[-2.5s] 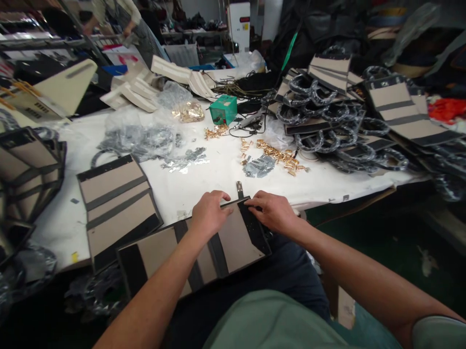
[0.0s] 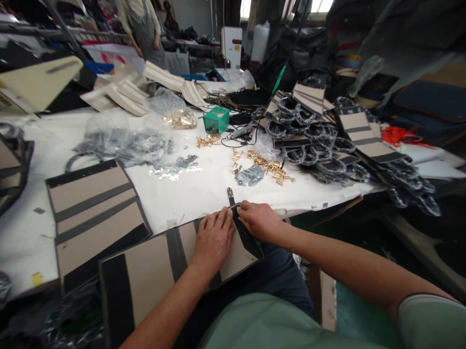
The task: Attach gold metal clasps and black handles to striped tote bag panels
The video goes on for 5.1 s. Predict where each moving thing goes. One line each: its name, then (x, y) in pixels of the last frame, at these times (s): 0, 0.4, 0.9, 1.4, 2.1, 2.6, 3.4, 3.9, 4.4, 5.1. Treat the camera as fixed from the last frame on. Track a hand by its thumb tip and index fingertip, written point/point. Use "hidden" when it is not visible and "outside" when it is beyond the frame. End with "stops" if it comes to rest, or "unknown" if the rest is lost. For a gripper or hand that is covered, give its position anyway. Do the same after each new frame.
small hand awl tool: (291, 213) (291, 213) (291, 213) (291, 213) hidden hidden (244, 203) (235, 204) (227, 204) (238, 209)
small silver backing plate: hidden hidden (245, 175) (237, 194) (232, 210) (234, 211) (236, 213) stops
left hand: (231, 229)/(234, 212) (230, 229)/(232, 212) (230, 230)/(231, 213) (231, 229)/(231, 212) (231, 222)/(231, 212) (232, 216)/(234, 212) (233, 215)/(235, 213) (231, 212)/(229, 211) unknown
right hand: (240, 219)/(239, 217) (246, 179)/(245, 179) (247, 177)/(245, 176) (239, 193)/(238, 195) (235, 212)/(233, 213) (237, 210)/(236, 209) (249, 171)/(252, 183) (227, 190)/(232, 201) (202, 206)/(221, 215) (230, 187)/(240, 202)

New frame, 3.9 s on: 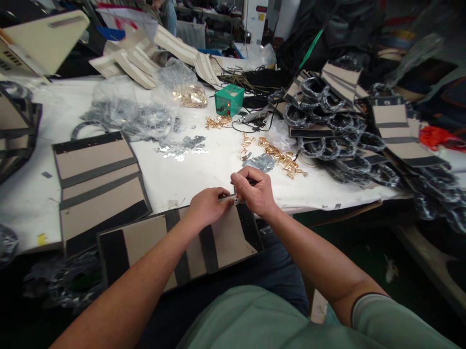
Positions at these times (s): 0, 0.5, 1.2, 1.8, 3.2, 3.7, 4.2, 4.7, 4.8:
right hand: (232, 175)/(237, 187) (203, 189)/(223, 201) (236, 171)/(246, 190) (234, 172)/(244, 190) (245, 203)/(248, 193) (243, 197)/(245, 193) (242, 197)/(245, 193) (238, 190)/(237, 189) (233, 182)/(231, 181)

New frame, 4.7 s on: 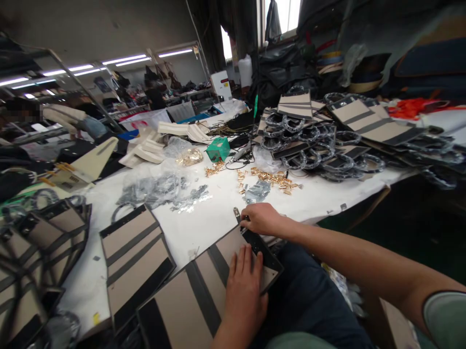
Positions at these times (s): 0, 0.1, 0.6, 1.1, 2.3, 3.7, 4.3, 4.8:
striped beige and black tote bag panel: (208, 289) (208, 290) (216, 287) (222, 285) (208, 298) (209, 292) (211, 291) (209, 299)
small hand awl tool: hidden hidden hidden hidden hidden (264, 237) (255, 238) (239, 245)
square silver clasp washer: hidden hidden (205, 200) (212, 212) (253, 247) (254, 247) stops
right hand: (242, 223)/(242, 222) (236, 217)/(236, 216) (208, 200)/(209, 202) (214, 212)/(211, 213) (255, 246)/(253, 246) (253, 204)/(260, 214) (256, 208)/(263, 221) (219, 238)/(234, 248)

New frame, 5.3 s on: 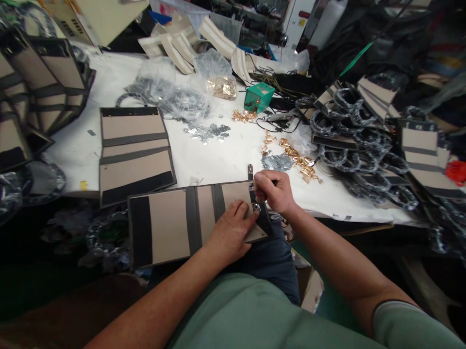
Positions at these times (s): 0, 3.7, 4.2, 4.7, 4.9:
striped beige and black tote bag panel: (198, 223) (218, 274) hidden (355, 312) (335, 301)
square silver clasp washer: (256, 207) hidden hidden (237, 205) (237, 205)
left hand: (247, 242)/(258, 214) (300, 272)/(288, 201) unknown

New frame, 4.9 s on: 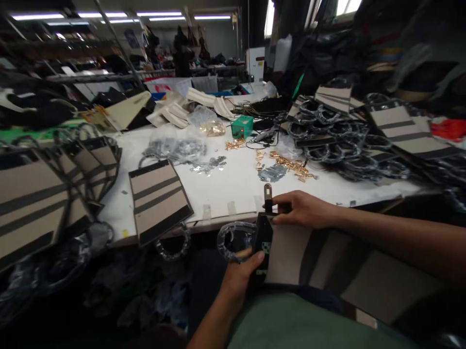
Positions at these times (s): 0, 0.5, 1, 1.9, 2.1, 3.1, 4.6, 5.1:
striped beige and black tote bag panel: (335, 267) (286, 221) (282, 218) (284, 216) (282, 219) (282, 214) (292, 219) (289, 218)
small hand awl tool: hidden hidden (266, 196) (240, 205) (236, 206) (244, 207) (285, 203) (285, 203)
left hand: (264, 249)/(267, 247) (248, 221)/(249, 221) (248, 216)/(249, 219) (246, 217)/(247, 219) (246, 218)/(247, 220) (247, 217)/(248, 220) (247, 211)/(244, 197) (248, 211)/(246, 198)
right hand: (273, 220)/(266, 214) (250, 199)/(246, 193) (258, 170)/(262, 185) (223, 192)/(235, 206) (222, 188)/(234, 203) (238, 189)/(246, 206) (251, 201)/(253, 203) (251, 201)/(250, 203)

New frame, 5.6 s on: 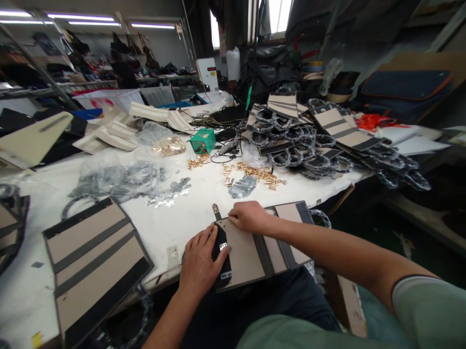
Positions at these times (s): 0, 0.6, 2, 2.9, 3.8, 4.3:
small silver backing plate: hidden (245, 183) (219, 224) (220, 228) stops
left hand: (224, 246)/(218, 227) (223, 246)/(217, 228) (226, 248)/(217, 228) (218, 241)/(217, 227) (218, 230)/(221, 226) (218, 228)/(221, 227)
right hand: (230, 217)/(231, 217) (246, 185)/(245, 185) (222, 224)/(224, 226) (222, 226)/(227, 229) (225, 222)/(224, 223) (223, 189)/(225, 195)

